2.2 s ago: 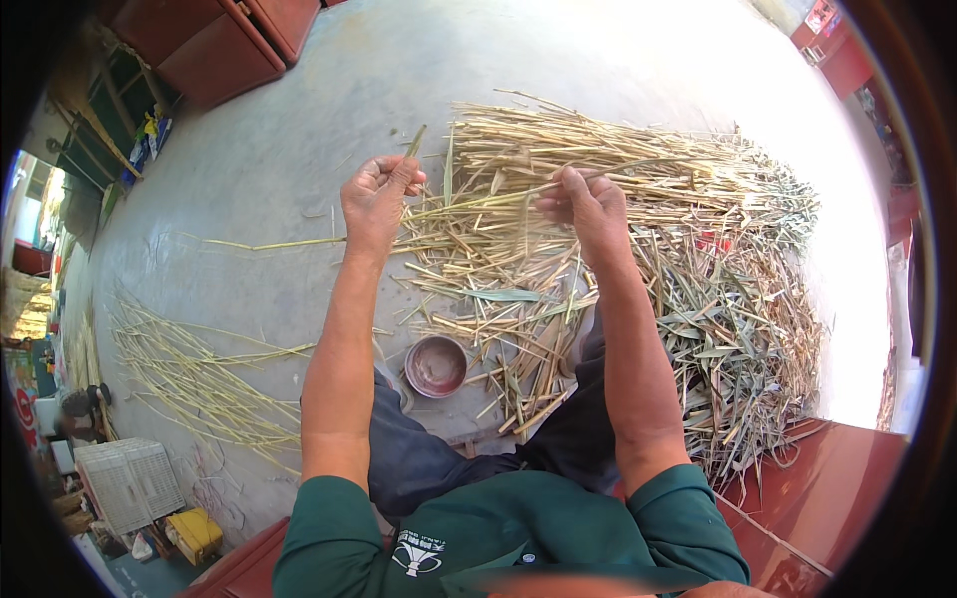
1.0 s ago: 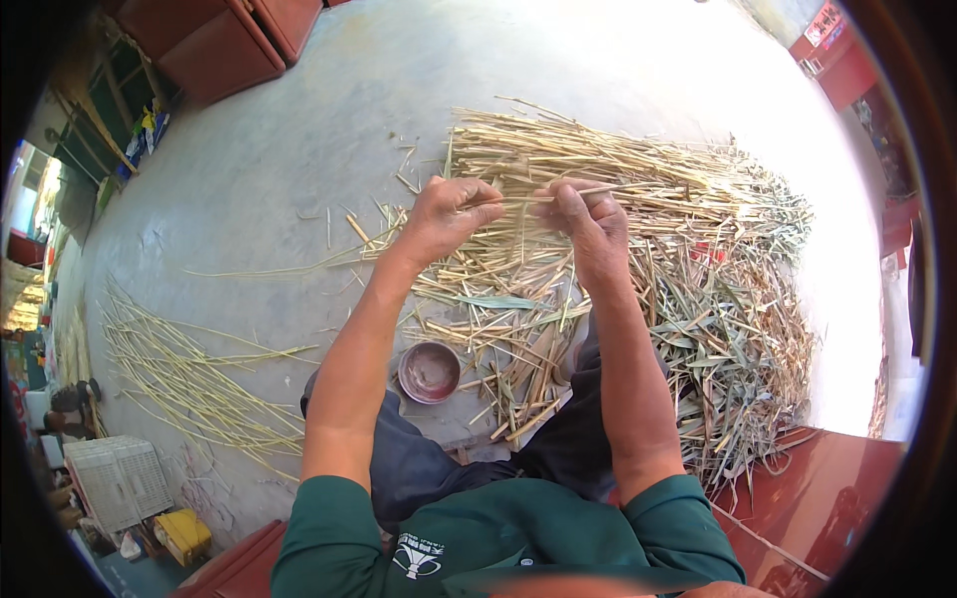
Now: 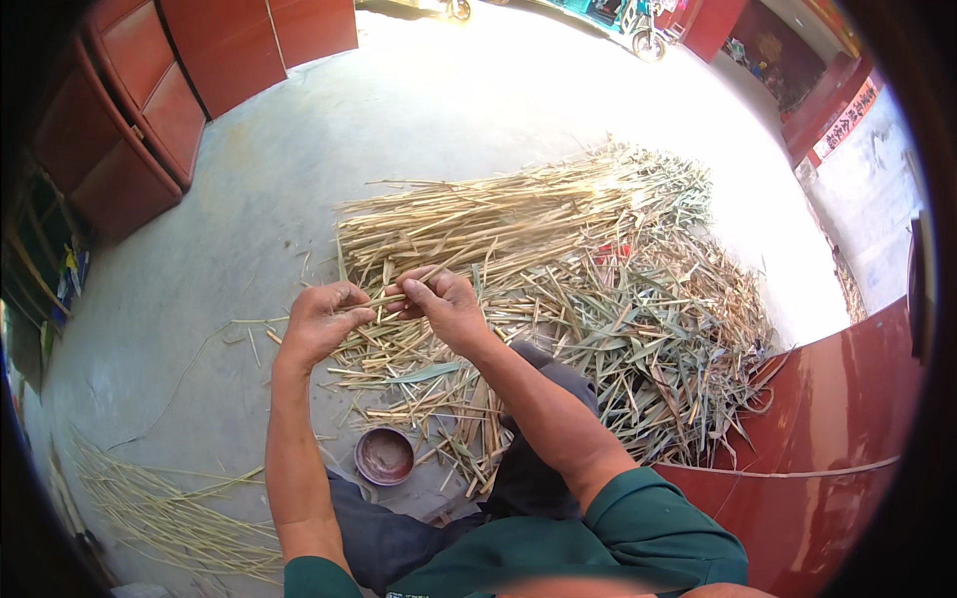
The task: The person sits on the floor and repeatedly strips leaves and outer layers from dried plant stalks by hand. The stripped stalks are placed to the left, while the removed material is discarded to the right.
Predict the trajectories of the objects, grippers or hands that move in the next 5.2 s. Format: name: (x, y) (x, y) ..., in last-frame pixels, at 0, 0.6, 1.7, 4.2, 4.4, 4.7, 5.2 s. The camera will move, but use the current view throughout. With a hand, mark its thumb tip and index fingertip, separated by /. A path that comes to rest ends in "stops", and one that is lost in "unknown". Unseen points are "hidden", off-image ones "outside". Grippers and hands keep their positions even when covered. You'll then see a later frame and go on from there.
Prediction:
thin yellow-green stalk: (299, 317) (240, 318) (256, 328) hidden hidden hidden hidden
left hand: (366, 312)/(364, 308) (289, 275)/(277, 270) (352, 320)/(341, 320) (305, 553)/(295, 547) (229, 462)/(215, 452) (355, 435)/(343, 416) (347, 443)/(337, 424)
right hand: (407, 280)/(397, 280) (420, 272)/(412, 276) (412, 290)/(422, 276) (577, 225)/(589, 222) (497, 255)/(503, 257) (417, 373)/(409, 347) (553, 340)/(546, 331)

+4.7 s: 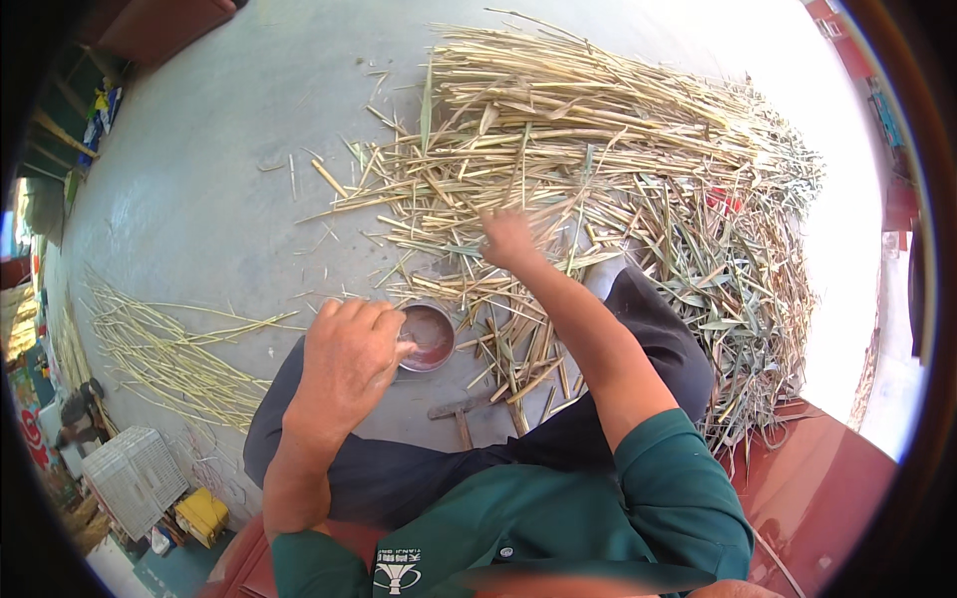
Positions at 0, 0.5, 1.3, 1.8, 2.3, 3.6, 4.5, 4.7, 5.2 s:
long dried tan stalk: hidden hidden (562, 210) (575, 150) (586, 172) (479, 160) (537, 147) (524, 144) (544, 171)
left hand: (406, 352)/(395, 323) (390, 349)/(381, 321) (393, 349)/(384, 321) (381, 316)/(372, 282) (318, 221)/(309, 194) (456, 178)/(445, 170) (299, 149)/(267, 144) (284, 207)/(276, 212) (276, 221)/(268, 213)
right hand: (485, 250)/(484, 216) (637, 262)/(631, 248) (568, 216)/(564, 206) (613, 158)/(604, 152) (614, 176)/(603, 161) (624, 121)/(611, 118) (686, 128)/(677, 122) (715, 127)/(704, 131) (719, 131)/(708, 138)

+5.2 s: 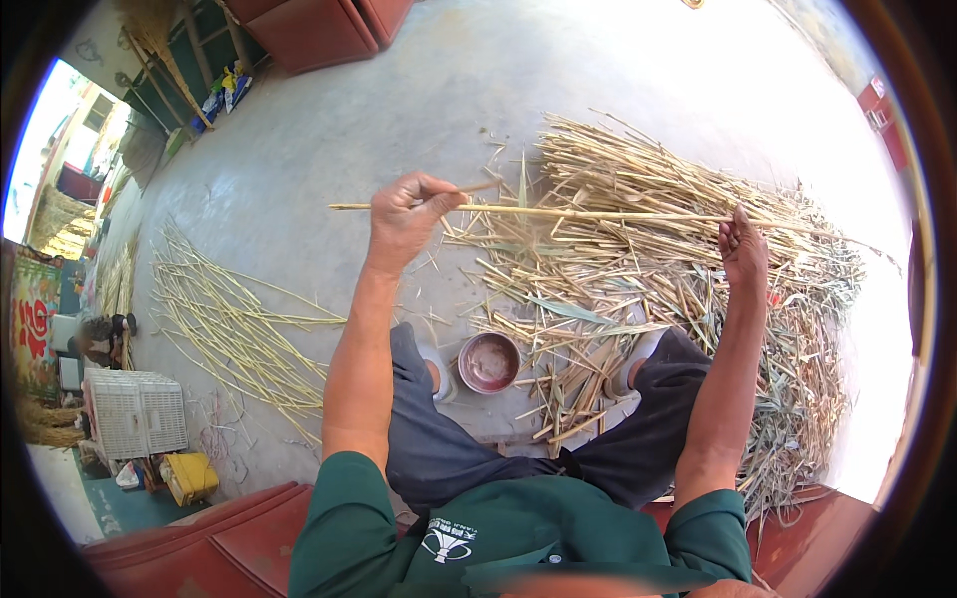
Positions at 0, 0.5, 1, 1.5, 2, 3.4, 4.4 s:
long dried tan stalk: (621, 215) (648, 210) (611, 208) (609, 209) (604, 212) (601, 206) (591, 217)
left hand: (462, 195)/(454, 191) (562, 216)/(548, 191) (509, 228)/(498, 220) (536, 226)/(533, 222) (566, 227)/(561, 218) (559, 224)/(552, 215) (558, 230)/(546, 208)
right hand: (741, 206)/(735, 214) (653, 201)/(646, 205) (670, 196)/(664, 200) (639, 197)/(631, 198) (630, 201)/(620, 201) (607, 207)/(598, 203) (653, 195)/(640, 191)

